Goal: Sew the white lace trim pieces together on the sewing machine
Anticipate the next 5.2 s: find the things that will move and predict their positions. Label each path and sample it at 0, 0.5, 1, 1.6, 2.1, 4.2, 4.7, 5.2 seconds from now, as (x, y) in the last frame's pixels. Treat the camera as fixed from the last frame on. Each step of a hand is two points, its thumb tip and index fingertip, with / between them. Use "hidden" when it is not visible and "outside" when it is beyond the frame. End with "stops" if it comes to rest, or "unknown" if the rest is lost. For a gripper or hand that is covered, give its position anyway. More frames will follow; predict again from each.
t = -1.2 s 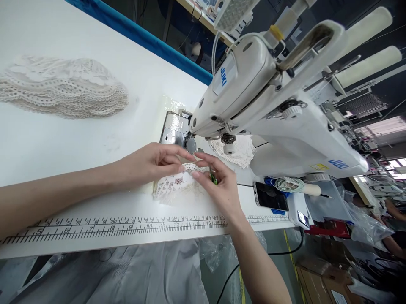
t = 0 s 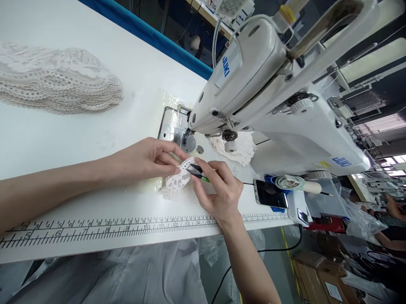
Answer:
white lace trim piece: (178, 178) (177, 179) (177, 179) (175, 181) (173, 180) (168, 188) (168, 188) (171, 184)
green thread snips: (200, 174) (199, 174) (198, 174) (198, 176) (199, 175) (179, 204) (198, 195) (199, 216)
left hand: (183, 172)/(186, 163) (183, 172)/(183, 168) (185, 172)/(182, 175) (188, 169)/(178, 178) (189, 170)/(177, 177) (189, 168)/(180, 173) unknown
right hand: (196, 172)/(194, 161) (195, 172)/(196, 162) (195, 172)/(196, 162) (193, 174)/(194, 168) (193, 173)/(195, 170) (197, 175)/(188, 185) (194, 172)/(188, 179) (197, 180)/(188, 185)

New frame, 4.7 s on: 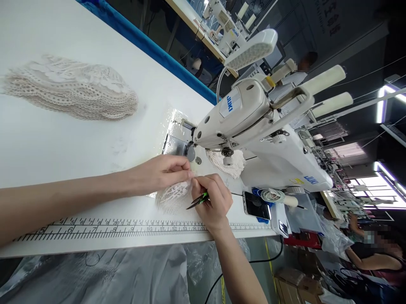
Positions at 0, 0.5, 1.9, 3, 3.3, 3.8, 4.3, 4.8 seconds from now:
white lace trim piece: (174, 193) (176, 189) (179, 187) (183, 185) (180, 189) (182, 192) stops
green thread snips: (199, 200) (201, 218) (213, 183) (214, 190) (217, 185) (233, 195) (218, 189) (213, 186)
right hand: (196, 180)/(192, 185) (200, 187)/(193, 191) (197, 171)/(198, 177) (202, 184)/(201, 191) (202, 176)/(198, 187) (208, 190)/(210, 181) (199, 180)/(199, 188) (192, 180)/(193, 183)

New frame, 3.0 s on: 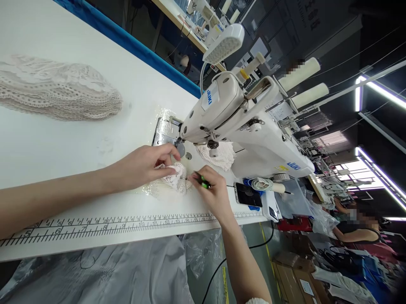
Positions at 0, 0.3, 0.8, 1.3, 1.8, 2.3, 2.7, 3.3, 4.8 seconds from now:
white lace trim piece: (173, 179) (170, 184) (172, 186) (173, 184) (173, 184) (176, 189) (177, 191) (176, 191) (147, 196)
green thread snips: (203, 182) (206, 177) (222, 185) (208, 181) (203, 178) (211, 187) (220, 190) (227, 190) (226, 184)
left hand: (180, 170)/(177, 163) (180, 175)/(167, 181) (180, 178)/(174, 179) (183, 170)/(175, 173) (185, 170)/(178, 173) (172, 175)/(172, 179) (171, 173)/(171, 181) (173, 175)/(172, 182) (182, 169)/(168, 177)
right hand: (191, 177)/(191, 184) (190, 169)/(188, 180) (197, 182)/(200, 174) (187, 173)/(189, 181) (180, 173)/(183, 177) (185, 189)/(186, 182) (202, 179)/(201, 185) (210, 178)/(209, 185) (224, 181)/(224, 178)

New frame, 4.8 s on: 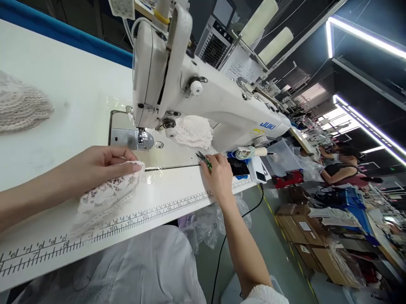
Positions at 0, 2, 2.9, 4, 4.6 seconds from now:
white lace trim piece: (107, 199) (112, 241) (121, 155) (121, 152) (121, 150)
left hand: (143, 160)/(134, 172) (126, 188)/(131, 204) (139, 172)/(143, 155) (142, 161)/(144, 147) (142, 161)/(143, 147)
right hand: (205, 161)/(205, 158) (148, 194)/(145, 201) (146, 145)/(149, 150) (163, 155)/(148, 147) (164, 156)/(147, 146)

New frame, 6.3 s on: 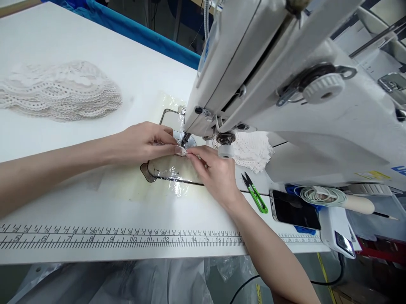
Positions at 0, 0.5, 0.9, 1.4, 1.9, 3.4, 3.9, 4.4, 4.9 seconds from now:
white lace trim piece: (173, 150) (159, 141) (158, 138) (157, 134) (159, 132) (163, 129) (164, 127) (164, 125) (166, 122)
left hand: (179, 146)/(170, 159) (162, 164)/(182, 164) (164, 163)/(180, 162) (172, 158)/(182, 154) (173, 161)/(181, 154) (173, 163)/(182, 154) (173, 159)/(183, 153) (174, 158)/(183, 152) (171, 151)/(177, 143)
right hand: (190, 152)/(184, 153) (191, 161)/(184, 165) (190, 159)/(184, 162) (192, 156)/(183, 156) (186, 160)/(183, 157) (188, 157)/(185, 153) (188, 155)/(186, 149) (186, 154)/(187, 146) (192, 154)/(187, 148)

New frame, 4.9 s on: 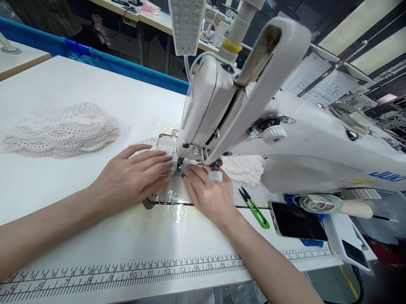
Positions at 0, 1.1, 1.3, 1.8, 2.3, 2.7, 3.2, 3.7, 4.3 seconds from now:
white lace trim piece: (162, 149) (179, 181) (180, 179) (180, 179) (181, 177) (185, 173) (186, 172) stops
left hand: (168, 177)/(173, 167) (161, 184)/(179, 181) (163, 188)/(179, 182) (163, 189)/(182, 181) (162, 186)/(182, 179) (166, 188)/(178, 182) (164, 190)/(178, 186) (165, 183)/(177, 179) (167, 179)/(175, 174)
right hand: (188, 177)/(183, 170) (181, 179)/(183, 165) (185, 178)/(184, 162) (186, 178)/(182, 161) (187, 177)/(183, 161) (192, 186)/(180, 181) (196, 188)/(182, 188) (195, 185)/(181, 179) (194, 181)/(181, 177)

